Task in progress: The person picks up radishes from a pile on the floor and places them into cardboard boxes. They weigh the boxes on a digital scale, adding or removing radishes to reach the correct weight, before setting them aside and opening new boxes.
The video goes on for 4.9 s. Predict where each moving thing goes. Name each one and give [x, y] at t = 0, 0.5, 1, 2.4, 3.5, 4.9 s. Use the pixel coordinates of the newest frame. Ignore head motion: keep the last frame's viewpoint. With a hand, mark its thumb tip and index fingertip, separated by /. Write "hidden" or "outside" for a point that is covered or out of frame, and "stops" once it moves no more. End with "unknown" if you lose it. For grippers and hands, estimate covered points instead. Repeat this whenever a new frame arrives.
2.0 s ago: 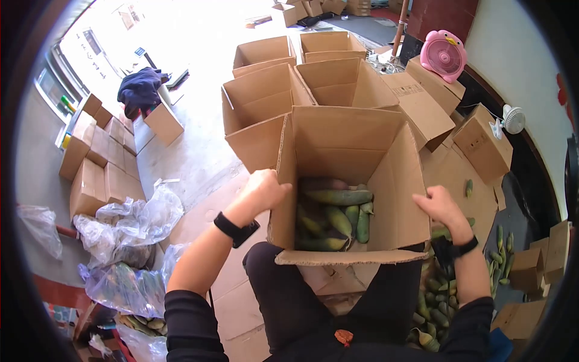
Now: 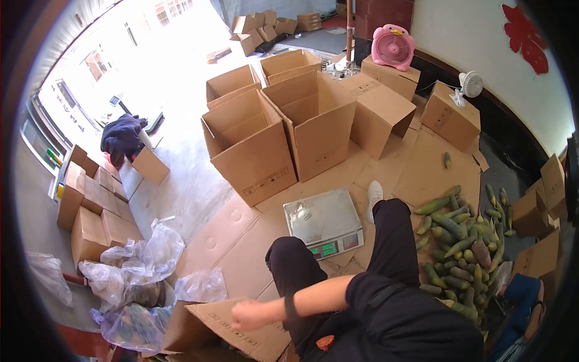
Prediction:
cardboard box marked 2: [249, 147] [249, 147] [249, 147] [254, 171] [294, 145] [311, 185]

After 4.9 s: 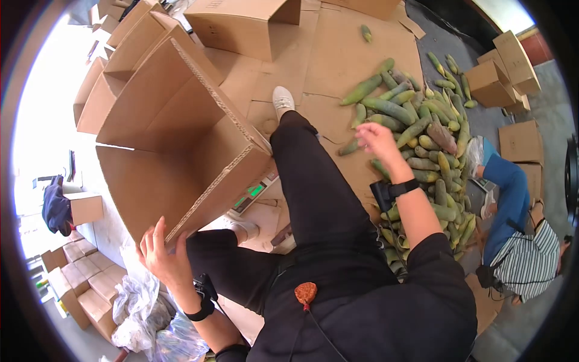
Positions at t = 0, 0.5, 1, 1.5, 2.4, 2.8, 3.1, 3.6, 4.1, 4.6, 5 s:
cardboard box marked 2: [181, 154] [191, 150] [193, 148] [193, 147] [187, 143] [183, 145] [184, 141] [177, 142] [181, 140] [184, 136] [177, 141]
short dark green radish: hidden hidden hidden hidden [359, 191] [350, 193] [355, 191] [377, 154] [236, 26] hidden hidden
left hand: [179, 236]/[160, 221] [179, 232]/[169, 227] [179, 230]/[167, 227] [179, 232]/[168, 230] [178, 234]/[169, 230] [180, 234]/[170, 229] [179, 233]/[170, 227] [180, 230]/[169, 226] [181, 233]/[170, 230] stops
right hand: [360, 132]/[355, 131] [354, 179]/[353, 178] [362, 192]/[361, 192] [353, 186]/[350, 185] [338, 192]/[336, 189] [326, 201]/[325, 200] [333, 196]/[333, 197] [374, 154]/[372, 162] outside/[296, 40] [212, 170]/[212, 166] [252, 106]/[250, 107]

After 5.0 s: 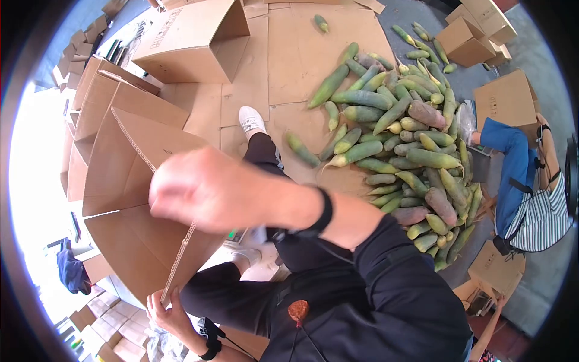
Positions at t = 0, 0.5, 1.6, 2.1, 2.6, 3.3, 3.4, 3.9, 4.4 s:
cardboard box marked 2: [149, 204] [160, 194] [160, 192] [152, 200] [137, 212] [135, 220] [136, 220] [143, 204] [149, 200]
long green radish with pale tip: [356, 153] [356, 153] [363, 154] [365, 155] [233, 102] [226, 199] [228, 191] [212, 171] [212, 171]
right hand: [164, 204]/[168, 197] [330, 164]/[331, 167] [346, 151]/[344, 160] [378, 167]/[366, 175] [262, 170]/[236, 94] [186, 214]/[181, 205] [179, 205]/[178, 201] [230, 100]/[231, 100] [306, 160]/[305, 158]

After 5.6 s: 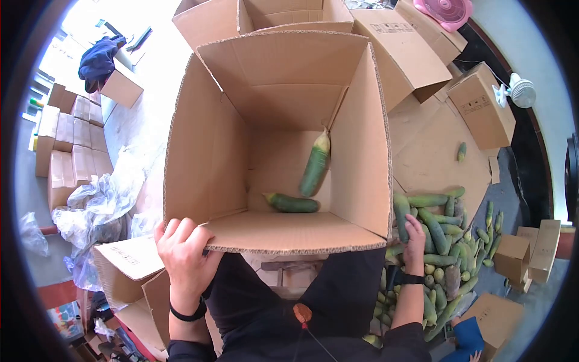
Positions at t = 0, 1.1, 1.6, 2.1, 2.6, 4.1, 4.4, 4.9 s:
cardboard box marked 2: [280, 149] [290, 180] [296, 155] [282, 151] [281, 155] [265, 155] [266, 159] [280, 178]
green radish with yellow-green end: [402, 217] hidden [299, 200] stops
large dull green radish: hidden hidden hidden [360, 266] [361, 270] [252, 123] [265, 169] [291, 153]
left hand: [217, 241]/[208, 241] [228, 243]/[212, 242] [221, 240]/[213, 240] [209, 241]/[204, 237] [215, 241]/[207, 236] [222, 247]/[205, 247] [221, 249]/[206, 249] [222, 241]/[209, 240]
right hand: [408, 224]/[407, 216] [383, 172]/[366, 164] [369, 243]/[369, 239] [348, 253]/[349, 248] [343, 250]/[344, 241] [240, 153]/[243, 103] [263, 175]/[261, 150] [287, 101]/[275, 77]

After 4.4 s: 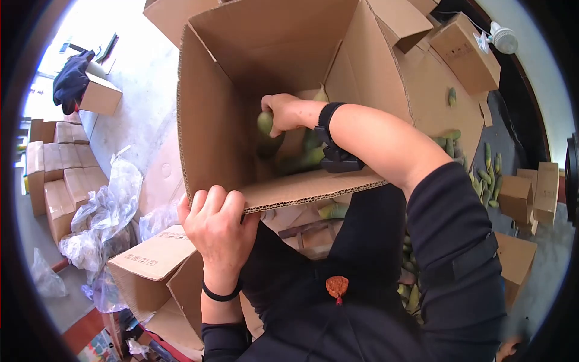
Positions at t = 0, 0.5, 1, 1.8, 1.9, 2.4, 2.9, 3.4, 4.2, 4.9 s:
cardboard box marked 2: [285, 104] [301, 122] [306, 107] [291, 104] [291, 104] [307, 90] [313, 93] [310, 85] [290, 97] [288, 96]
large dull green radish: [267, 134] [289, 114] stops
curved green radish with yellow tip: hidden hidden hidden hidden hidden [400, 187] [388, 75] [263, 167] [261, 157] [260, 148]
slender grey-green radish: [380, 128] [380, 128] [380, 128] [380, 128] [380, 128] [380, 128] [380, 128] [380, 128] [380, 128] [390, 137]
left hand: [252, 209]/[238, 211] [251, 200]/[239, 201] [247, 200]/[240, 196] [248, 193]/[239, 189] [246, 193]/[238, 189] [255, 194]/[243, 193] [265, 196]/[245, 195] [261, 198]/[247, 198] [257, 189]/[244, 187] [251, 196]/[236, 193]
right hand: [273, 133]/[266, 110] [327, 25]/[302, 12] [389, 182]/[390, 177] [366, 196]/[368, 193] [366, 199]/[368, 195] [403, 190]/[405, 193] [483, 124]/[470, 103] [353, 133]/[341, 126] [378, 147]/[377, 138] [389, 140]/[389, 138]

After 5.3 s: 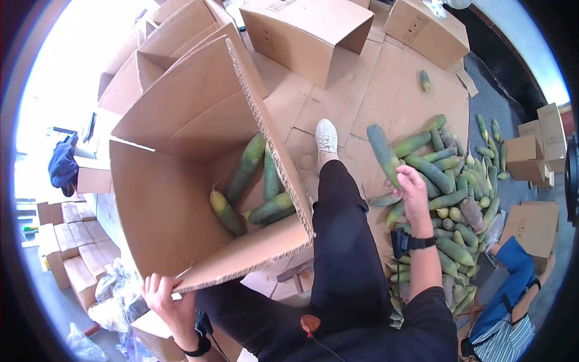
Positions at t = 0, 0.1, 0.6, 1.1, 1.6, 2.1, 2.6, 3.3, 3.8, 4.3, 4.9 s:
cardboard box marked 2: [210, 172] [209, 169] [205, 163] [210, 171] [213, 173] [211, 179] [210, 177] [212, 160] [208, 162] [213, 175] [213, 175]
slender grey-green radish: [385, 157] [385, 148] [201, 215] hidden hidden hidden hidden [243, 217] [243, 217] hidden hidden
thin curved pale green radish: [385, 200] [385, 200] [385, 200] [385, 200] [385, 200] [389, 198] [385, 213] [320, 115] [248, 172] [248, 172] hidden
left hand: [191, 284]/[178, 286] [192, 283]/[178, 288] [196, 285]/[179, 287] [198, 284]/[182, 288] [187, 280]/[176, 279] [192, 274]/[184, 278] [191, 284]/[180, 285] [195, 288]/[178, 290] [195, 288]/[178, 284] outside [420, 328]/[448, 304]
right hand: [400, 175]/[397, 169] [412, 181]/[408, 173] [238, 246]/[226, 240] [402, 172]/[399, 166] [381, 213]/[384, 209] [368, 199]/[375, 197] [386, 217]/[385, 214] [389, 248]/[370, 241] [326, 186]/[308, 175] [389, 233]/[386, 233] [386, 229]/[385, 227]

